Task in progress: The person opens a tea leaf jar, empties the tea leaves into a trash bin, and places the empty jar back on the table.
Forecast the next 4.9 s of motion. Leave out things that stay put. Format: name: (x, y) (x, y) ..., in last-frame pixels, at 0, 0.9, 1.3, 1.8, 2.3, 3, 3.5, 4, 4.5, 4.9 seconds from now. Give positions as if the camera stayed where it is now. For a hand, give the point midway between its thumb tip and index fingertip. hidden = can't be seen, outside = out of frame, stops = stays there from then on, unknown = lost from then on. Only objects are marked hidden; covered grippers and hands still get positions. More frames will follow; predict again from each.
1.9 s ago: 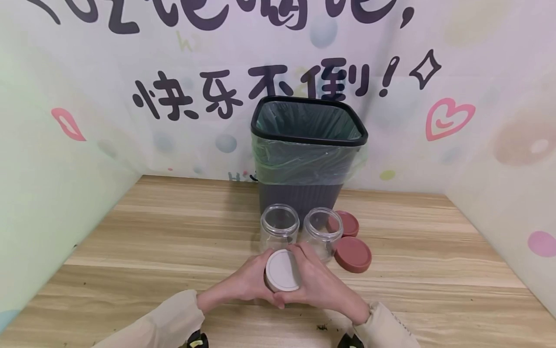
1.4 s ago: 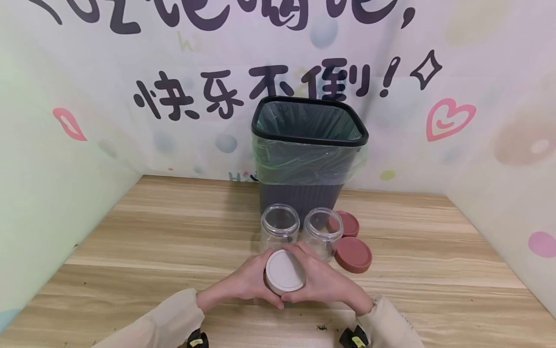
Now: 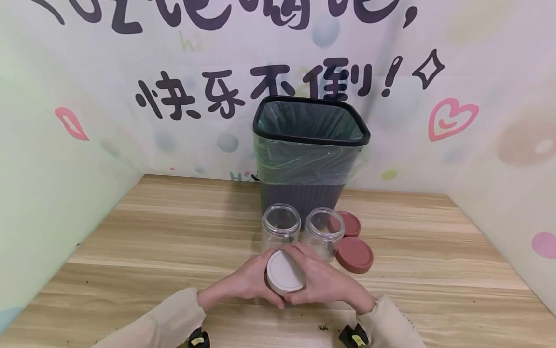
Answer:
white round lid: (286, 272) (285, 270) (286, 270) (286, 270) (286, 271) (285, 270) (286, 268) (302, 272) (338, 289) (344, 292)
right hand: (281, 272) (279, 270) (280, 270) (281, 269) (282, 272) (280, 271) (281, 268) (296, 271) (329, 287) (339, 292)

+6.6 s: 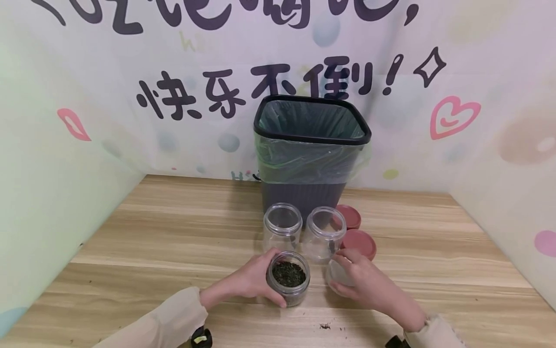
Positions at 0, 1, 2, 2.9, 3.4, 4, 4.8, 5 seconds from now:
clear tea leaf jar: (288, 278) (289, 277) (296, 253) (287, 232) (267, 203) (222, 146) (229, 96) (235, 88)
left hand: (285, 280) (287, 281) (296, 256) (289, 236) (268, 205) (226, 148) (227, 99) (233, 94)
right hand: (329, 268) (287, 277) (298, 251) (292, 236) (300, 206) (370, 142) (357, 132) (357, 133)

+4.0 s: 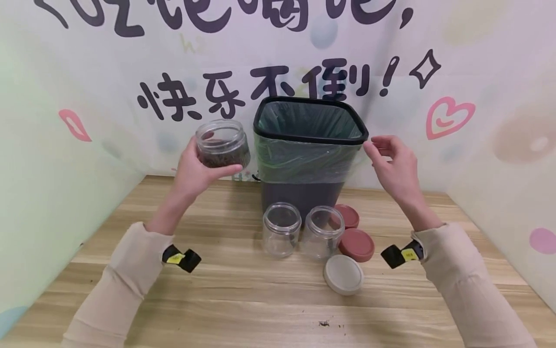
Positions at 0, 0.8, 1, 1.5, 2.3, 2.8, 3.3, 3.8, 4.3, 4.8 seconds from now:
clear tea leaf jar: (222, 146) (229, 98) (235, 90) (249, 84) (266, 83) (272, 84) (278, 83) (280, 82) stops
left hand: (227, 148) (227, 101) (233, 95) (245, 88) (260, 83) (266, 82) (268, 76) (271, 73) stops
right hand: (367, 142) (355, 133) stops

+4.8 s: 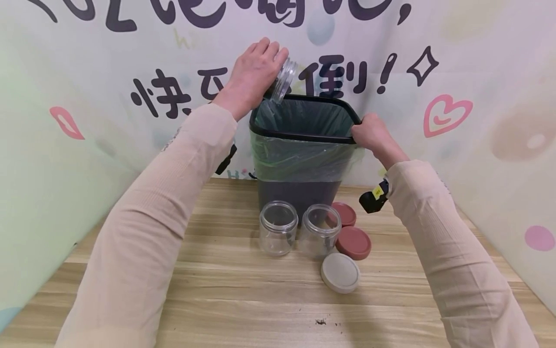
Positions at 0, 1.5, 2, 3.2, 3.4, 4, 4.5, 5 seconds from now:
left hand: (270, 68) (273, 64) (272, 69) (276, 69) (277, 70) (281, 69) (286, 73) (283, 73)

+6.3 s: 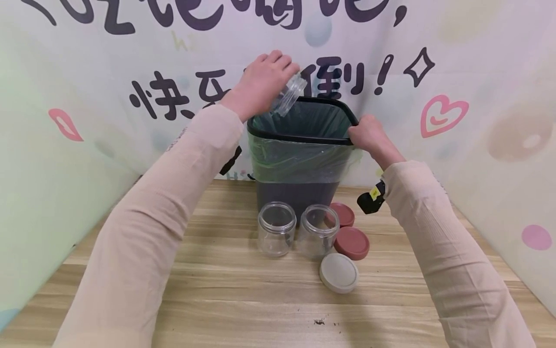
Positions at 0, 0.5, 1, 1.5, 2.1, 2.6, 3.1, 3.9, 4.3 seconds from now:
clear tea leaf jar: (285, 91) (281, 86) (279, 91) (283, 93) (282, 90) (274, 86) (258, 77) (241, 84) (260, 129)
left hand: (282, 83) (274, 91) (279, 74) (290, 88) (283, 80) (269, 86) (257, 79) (244, 86) (262, 130)
right hand: (354, 131) (353, 132) (355, 132) (355, 132) (355, 132) (354, 132) (354, 131) (359, 117) (334, 137)

